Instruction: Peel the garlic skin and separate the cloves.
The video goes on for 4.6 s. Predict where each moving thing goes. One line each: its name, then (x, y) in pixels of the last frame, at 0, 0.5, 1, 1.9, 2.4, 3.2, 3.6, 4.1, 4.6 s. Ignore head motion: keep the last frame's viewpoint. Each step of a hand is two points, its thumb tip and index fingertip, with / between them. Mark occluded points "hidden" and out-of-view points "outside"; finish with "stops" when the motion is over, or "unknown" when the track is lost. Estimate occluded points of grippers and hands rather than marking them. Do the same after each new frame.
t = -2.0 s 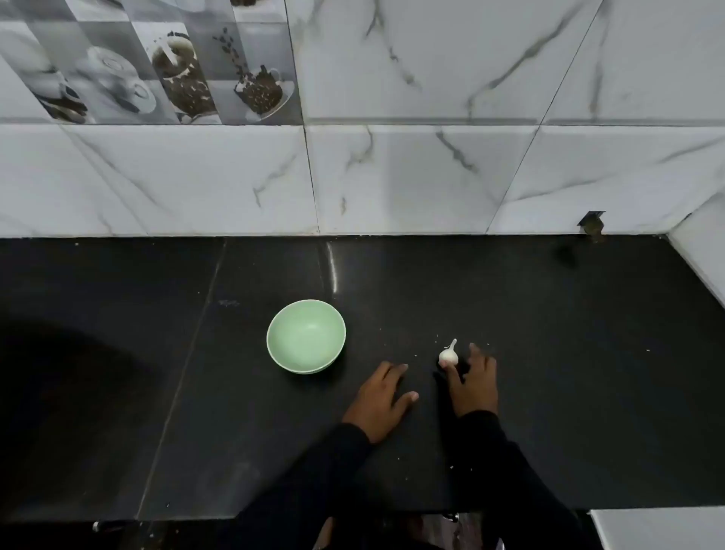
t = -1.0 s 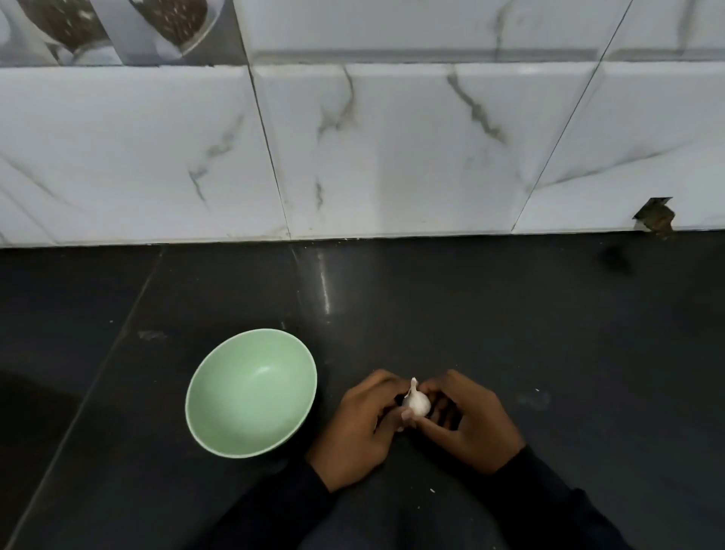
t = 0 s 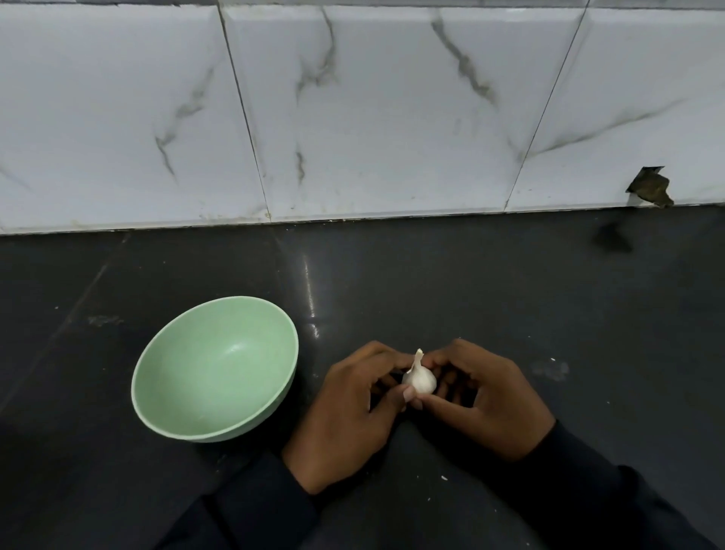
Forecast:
white garlic bulb: (419, 380) (422, 384) (422, 382) (420, 387) (414, 385) (384, 375) (385, 371) (399, 361) (386, 360)
light green bowl: (215, 370) (215, 370) (215, 370) (215, 370) (215, 370) (215, 370) (215, 370) (177, 378) (124, 390)
left hand: (411, 384)/(424, 363) (412, 394)/(421, 369) (405, 400)/(416, 376) (418, 411)/(421, 389) (410, 419)/(416, 389) (387, 410)/(381, 384) (397, 411)/(380, 379) (356, 367)/(293, 304) (336, 357)/(294, 313)
right hand: (411, 399)/(421, 372) (412, 410)/(422, 378) (413, 414)/(424, 385) (412, 421)/(420, 403) (415, 425)/(415, 401) (394, 381)/(387, 388) (380, 393)/(376, 377) (396, 374)/(381, 367) (370, 396)/(366, 364)

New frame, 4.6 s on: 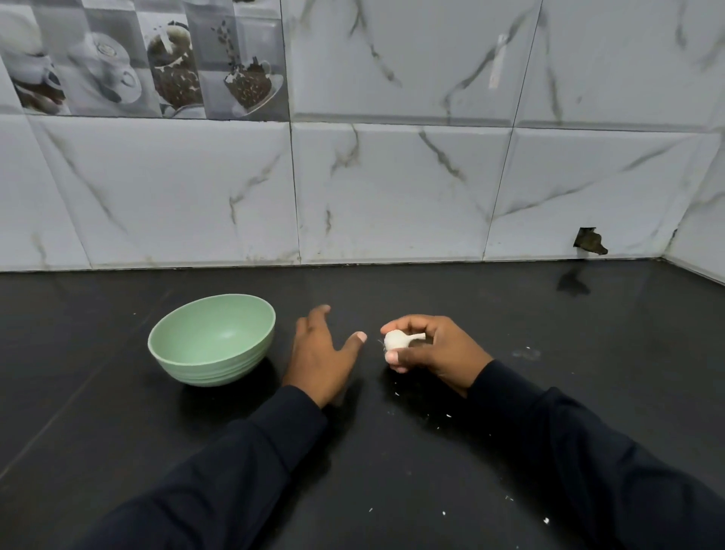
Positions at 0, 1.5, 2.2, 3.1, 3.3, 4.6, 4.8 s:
white garlic bulb: (398, 340) (375, 348) (379, 349) (376, 358) (372, 358) (372, 349) (371, 349)
left hand: (361, 332)/(328, 306) (388, 355)/(370, 338) (386, 346)/(378, 338) (363, 344)/(367, 351) (355, 345)/(363, 353) (383, 365)/(376, 344) (385, 364)/(376, 345)
right hand: (388, 357)/(383, 337) (374, 360)/(374, 359) (367, 362)/(372, 349) (365, 369)/(369, 365) (361, 374)/(370, 368) (385, 346)/(380, 346) (384, 345)/(381, 346)

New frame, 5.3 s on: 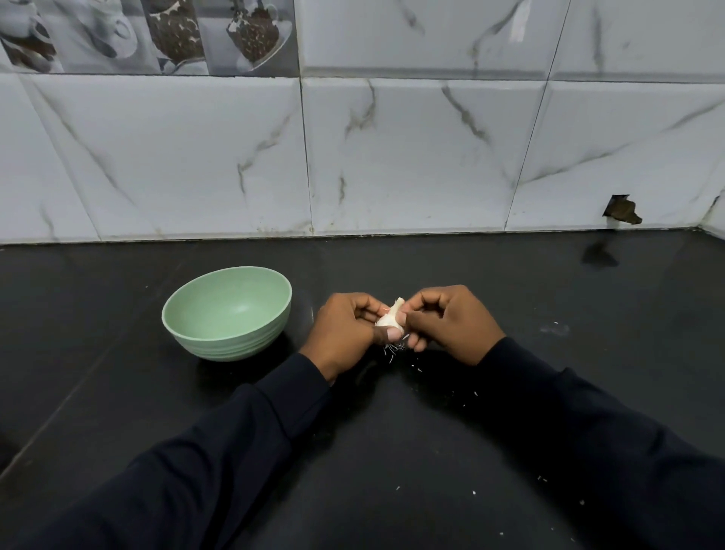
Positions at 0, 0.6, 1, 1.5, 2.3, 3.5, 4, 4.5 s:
left hand: (402, 337)/(390, 319) (385, 314)/(384, 305) (401, 314)/(392, 316) (412, 356)/(411, 301) (415, 331)/(410, 299) (393, 328)/(396, 306) (390, 332)/(394, 316) (389, 331)/(386, 318)
right hand: (404, 316)/(403, 321) (396, 328)/(390, 309) (379, 346)/(389, 329) (376, 333)/(383, 327) (395, 338)/(384, 327) (397, 321)/(394, 312) (402, 319)/(398, 321) (405, 316)/(396, 317)

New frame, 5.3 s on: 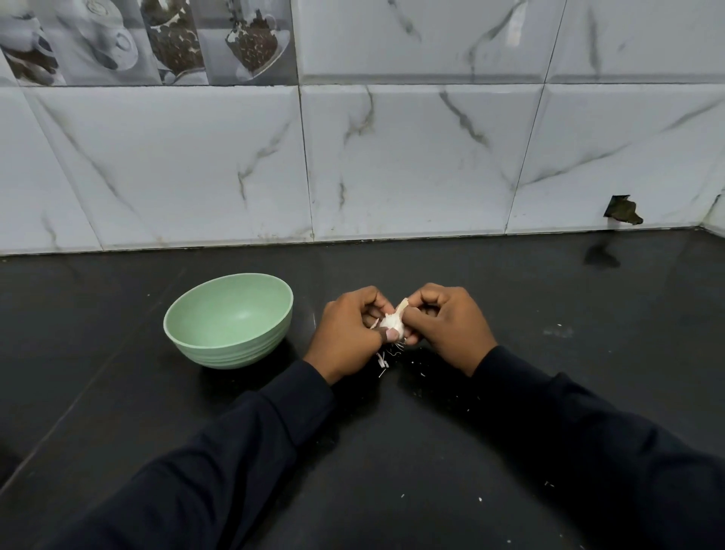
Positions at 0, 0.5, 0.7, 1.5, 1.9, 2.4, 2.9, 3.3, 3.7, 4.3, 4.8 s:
white garlic bulb: (393, 324) (393, 324) (393, 324) (401, 338) (396, 341) (395, 340) (385, 327) (393, 326) (397, 339) (408, 348) (409, 351)
left hand: (395, 336)/(391, 319) (398, 332)/(395, 322) (396, 334)/(398, 320) (396, 320)/(402, 316) (396, 323)/(399, 316) (392, 327)/(392, 323) (374, 311)/(371, 313) (378, 316)/(375, 319) (375, 338)/(373, 342) (385, 350)/(377, 355) (386, 351)/(378, 357)
right hand: (408, 316)/(406, 319) (404, 313)/(401, 318) (403, 317)/(402, 325) (404, 312)/(411, 329) (403, 319)/(410, 328) (401, 317)/(416, 326) (414, 310)/(419, 334) (379, 338)/(381, 320) (395, 340)/(387, 328) (400, 303)/(401, 320) (394, 242)/(424, 260)

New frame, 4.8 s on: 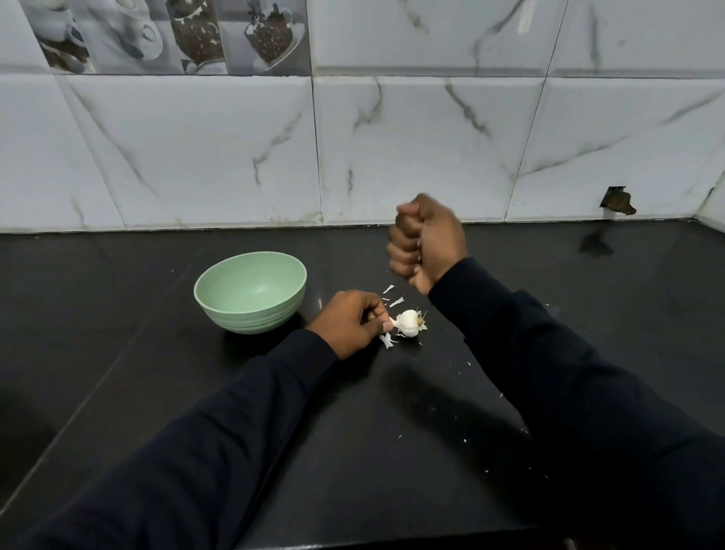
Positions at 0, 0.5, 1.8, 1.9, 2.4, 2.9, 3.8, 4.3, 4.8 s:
white garlic bulb: (409, 323) (409, 325) (405, 324) (402, 325) (399, 318) (395, 315) (388, 312) (387, 317) (390, 309)
left hand: (388, 323)/(380, 328) (388, 324)/(383, 327) (384, 319)/(382, 321) (381, 316)/(381, 316) (391, 310)/(389, 297) (395, 324)/(384, 316) (379, 327)/(382, 318) (370, 304)/(384, 309) (372, 305)/(382, 305)
right hand: (398, 224)/(423, 240) (400, 219)/(430, 231) (401, 291)/(409, 303) (399, 302)/(401, 306) (396, 333)/(399, 320) (388, 339)/(401, 316) (387, 320)/(407, 322) (401, 309)/(405, 325) (375, 325)/(391, 320)

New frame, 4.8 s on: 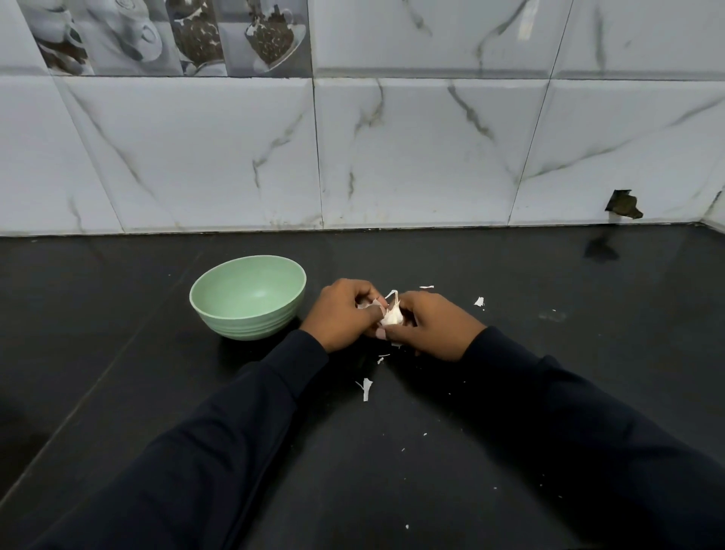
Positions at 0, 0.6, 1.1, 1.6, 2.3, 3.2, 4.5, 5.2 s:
left hand: (373, 311)/(384, 310) (388, 306)/(390, 301) (381, 297)/(374, 302) (386, 306)/(384, 298) (381, 318)/(387, 314) (386, 320)/(384, 313) (386, 312)/(388, 303) (397, 309)/(391, 303)
right hand: (377, 331)/(393, 326) (381, 320)/(379, 323) (378, 315)/(386, 318) (389, 310)/(389, 314) (403, 316)/(406, 328) (395, 319)/(395, 326) (398, 309)/(404, 310) (396, 308)/(397, 307)

